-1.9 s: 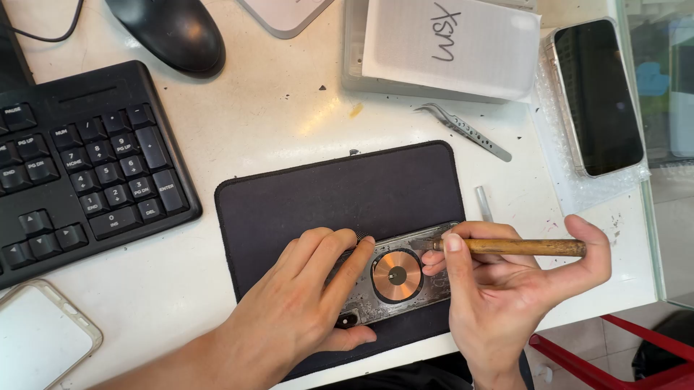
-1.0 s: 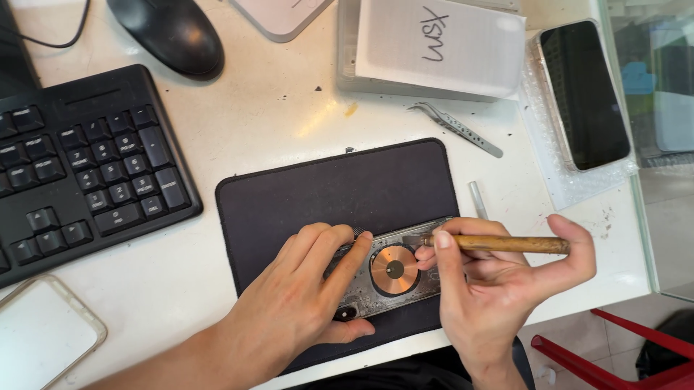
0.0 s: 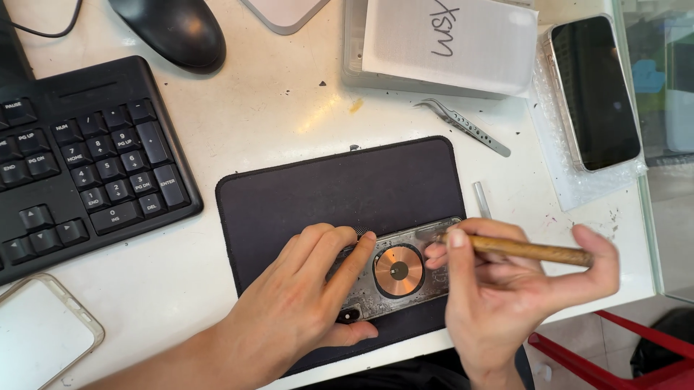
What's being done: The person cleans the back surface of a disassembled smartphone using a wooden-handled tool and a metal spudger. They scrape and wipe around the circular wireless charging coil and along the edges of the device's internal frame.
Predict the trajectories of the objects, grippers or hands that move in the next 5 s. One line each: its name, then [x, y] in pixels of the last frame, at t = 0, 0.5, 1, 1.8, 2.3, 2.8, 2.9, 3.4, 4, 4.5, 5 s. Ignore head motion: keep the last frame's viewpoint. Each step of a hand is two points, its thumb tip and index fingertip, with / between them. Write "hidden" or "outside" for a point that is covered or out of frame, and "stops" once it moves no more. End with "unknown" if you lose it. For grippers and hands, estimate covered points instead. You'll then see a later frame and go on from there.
wooden-handled scraper: [507, 247] [499, 252] [506, 253] [489, 256] [474, 251] stops
right hand: [463, 227]/[559, 216] [456, 232]/[545, 221] [464, 232]/[554, 222] [448, 236]/[538, 226] [434, 236]/[523, 217] [440, 239]/[525, 214] [442, 238]/[529, 218] [440, 239]/[527, 220] [439, 235]/[528, 213] stops

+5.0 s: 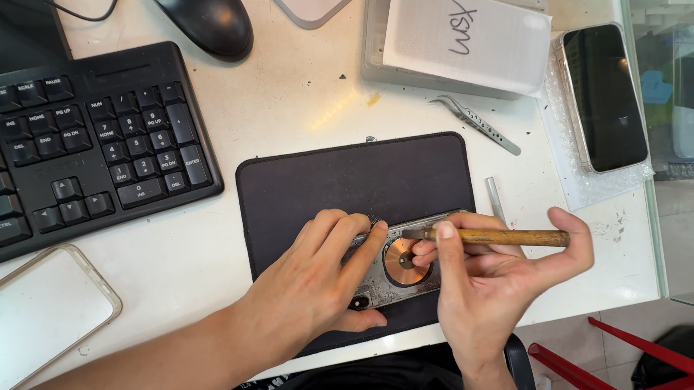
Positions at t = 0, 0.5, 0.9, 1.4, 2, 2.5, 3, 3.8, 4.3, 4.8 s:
right hand: [448, 225]/[536, 203] [448, 224]/[536, 202] [446, 227]/[535, 203] [445, 225]/[530, 198] [451, 222]/[535, 197] [449, 224]/[538, 202] [436, 226]/[520, 197] [453, 222]/[543, 202] [449, 223]/[538, 201] [448, 229]/[541, 211]

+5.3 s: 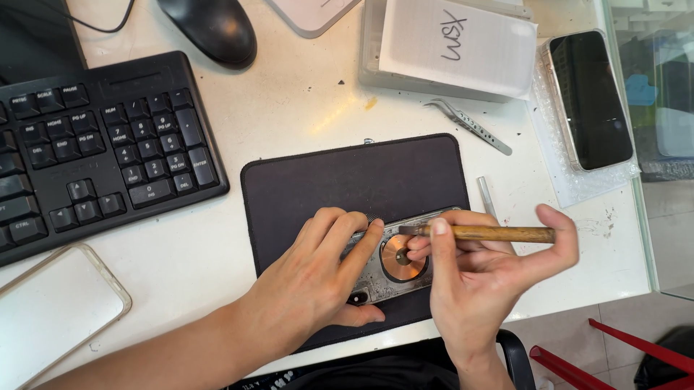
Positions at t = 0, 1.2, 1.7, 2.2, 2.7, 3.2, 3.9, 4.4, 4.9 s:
wooden-handled scraper: [477, 233] [480, 235] [515, 237] [501, 239] [506, 237] [491, 240] [481, 240] [480, 241] [474, 238]
right hand: [442, 222]/[525, 202] [445, 220]/[534, 204] [481, 216]/[573, 211] [465, 220]/[557, 213] [468, 222]/[560, 214] [453, 223]/[545, 209] [444, 228]/[535, 210] [442, 229]/[529, 211] [437, 228]/[522, 204]

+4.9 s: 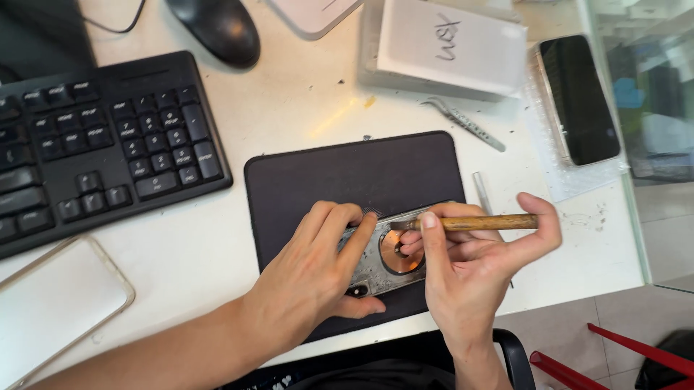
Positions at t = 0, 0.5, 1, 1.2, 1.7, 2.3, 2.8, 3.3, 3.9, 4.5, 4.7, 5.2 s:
wooden-handled scraper: [464, 223] [466, 224] [458, 225] [463, 225] [459, 218] [450, 217] [462, 226] [459, 221] [452, 224] [453, 226] [449, 227] [455, 228]
right hand: [430, 216]/[506, 189] [433, 215]/[508, 193] [424, 219]/[497, 190] [430, 215]/[506, 192] [427, 214]/[501, 182] [422, 216]/[492, 177] [428, 217]/[505, 192] [426, 216]/[501, 184] [424, 219]/[501, 181] [421, 220]/[495, 186] [416, 223]/[488, 187] [421, 220]/[496, 192]

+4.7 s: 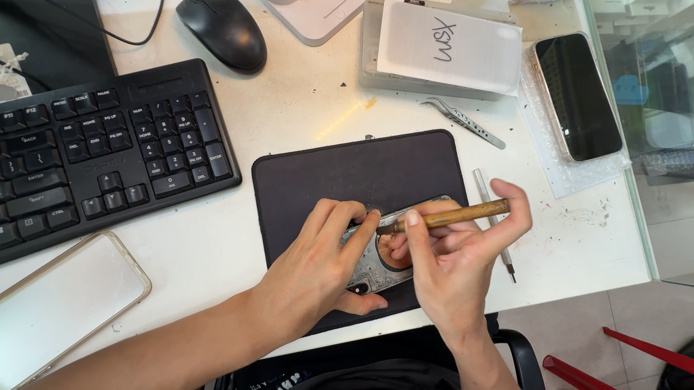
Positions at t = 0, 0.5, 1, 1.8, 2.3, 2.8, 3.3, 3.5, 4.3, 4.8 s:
wooden-handled scraper: [444, 218] [449, 219] [444, 221] [454, 218] [465, 214] [441, 225] [437, 225] [442, 226] [439, 224] [427, 230]
left hand: [377, 312]/[373, 218] [375, 312]/[371, 218] [375, 313]/[371, 217] [375, 309]/[366, 218] [374, 315]/[361, 217] [351, 312]/[344, 223] [344, 311]/[345, 229] stops
right hand: [412, 215]/[479, 179] [418, 212]/[487, 184] [411, 217]/[480, 184] [424, 212]/[494, 187] [431, 203]/[508, 178] [409, 221]/[481, 192] [406, 220]/[469, 194] [412, 218]/[477, 194] [411, 217]/[478, 191] [398, 223]/[466, 196]

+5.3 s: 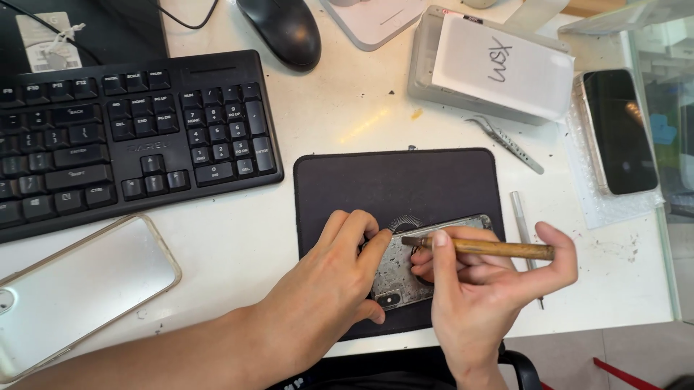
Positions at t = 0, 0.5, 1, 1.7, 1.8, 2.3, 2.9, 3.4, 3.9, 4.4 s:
wooden-handled scraper: [477, 247] [475, 246] [476, 244] [484, 246] [481, 247] [484, 244] [491, 243] [484, 244] [466, 245] [476, 245]
right hand: [444, 234]/[527, 218] [440, 233]/[522, 218] [442, 233]/[521, 216] [448, 233]/[539, 221] [443, 233]/[530, 221] [448, 230]/[532, 219] [453, 228]/[535, 218] [448, 230]/[533, 218] [431, 238]/[508, 218] [443, 232]/[520, 217]

